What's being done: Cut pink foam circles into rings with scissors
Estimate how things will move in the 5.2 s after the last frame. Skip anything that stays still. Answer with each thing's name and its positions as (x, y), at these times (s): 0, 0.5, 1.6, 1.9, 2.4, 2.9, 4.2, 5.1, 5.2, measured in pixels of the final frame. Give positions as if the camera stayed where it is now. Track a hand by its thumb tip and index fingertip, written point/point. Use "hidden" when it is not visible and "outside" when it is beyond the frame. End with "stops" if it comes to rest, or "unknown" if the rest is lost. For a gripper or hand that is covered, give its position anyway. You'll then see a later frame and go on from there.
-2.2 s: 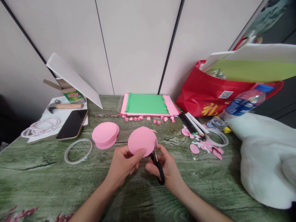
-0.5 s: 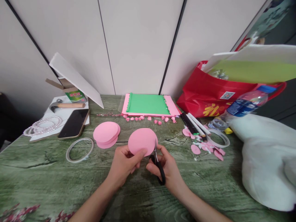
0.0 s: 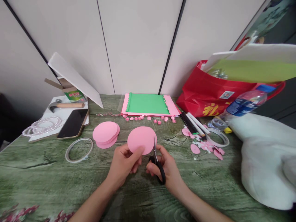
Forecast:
left hand: (145, 147)/(141, 159) (147, 151)/(141, 166) (145, 148)/(142, 164) (147, 151)/(141, 165) (146, 150)/(140, 164) (144, 147)/(140, 160) (144, 147)/(139, 159) (145, 148)/(136, 163) (145, 148)/(137, 163)

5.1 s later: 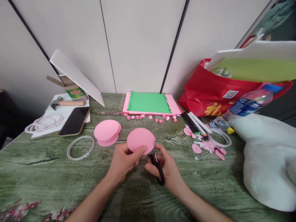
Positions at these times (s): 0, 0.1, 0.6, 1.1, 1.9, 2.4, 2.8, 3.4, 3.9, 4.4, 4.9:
black-handled scissors: (156, 163) (157, 164) (158, 161) (172, 143) (156, 149) (165, 148) (210, 132) (225, 131) (167, 147) (174, 144) (156, 162)
pink foam circle: (141, 141) (141, 141) (131, 130) (146, 150) (150, 157) (154, 150) (197, 136) (197, 144) stops
pink foam circle: (106, 129) (106, 129) (106, 129) (106, 129) (106, 129) (106, 129) (107, 128) (108, 130) (147, 137) (154, 136) (136, 130)
left hand: (146, 147)/(138, 161) (146, 147)/(138, 161) (132, 136)/(133, 147) (133, 136)/(134, 142) (149, 158)/(146, 145) (138, 143)/(138, 139) (113, 136)/(109, 133) (102, 132)/(105, 132) (138, 141)/(139, 141) (139, 140)/(143, 140) (140, 140)/(140, 141)
right hand: (143, 168)/(150, 150) (144, 167)/(151, 149) (144, 163)/(150, 154) (161, 141)/(165, 137) (157, 154)/(152, 145) (156, 148)/(160, 141) (201, 133)/(202, 127) (210, 129)/(205, 123) (153, 146)/(157, 138) (160, 143)/(164, 137) (146, 169)/(146, 156)

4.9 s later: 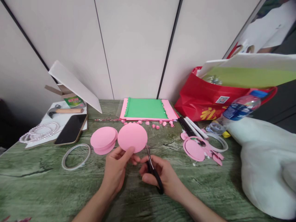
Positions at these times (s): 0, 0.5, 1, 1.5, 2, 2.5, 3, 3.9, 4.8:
pink foam circle: (132, 138) (126, 136) (136, 142) (137, 144) stops
left hand: (136, 148)/(136, 149) (133, 147)/(132, 147) (141, 154)/(141, 161) (144, 156)/(144, 166) (145, 157)/(144, 171) (145, 158)/(143, 173) (144, 158)/(145, 172) (146, 158)/(142, 175) (145, 157)/(144, 174)
right hand: (142, 179)/(143, 164) (140, 181)/(145, 167) (143, 180)/(144, 168) (144, 178)/(145, 168) (144, 176)/(145, 167) (144, 177)/(147, 168) (142, 177)/(146, 172) (145, 174)/(146, 168) (143, 177)/(146, 171)

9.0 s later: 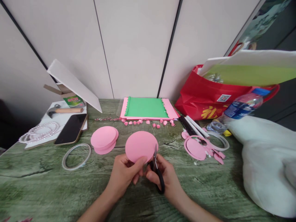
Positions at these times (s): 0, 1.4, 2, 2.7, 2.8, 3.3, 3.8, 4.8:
right hand: (146, 175)/(148, 165) (146, 175)/(148, 164) (146, 174)/(148, 166) (146, 175)/(148, 167) (147, 176)/(148, 168) (146, 171)/(150, 155) (146, 171)/(150, 157) (144, 174)/(147, 158)

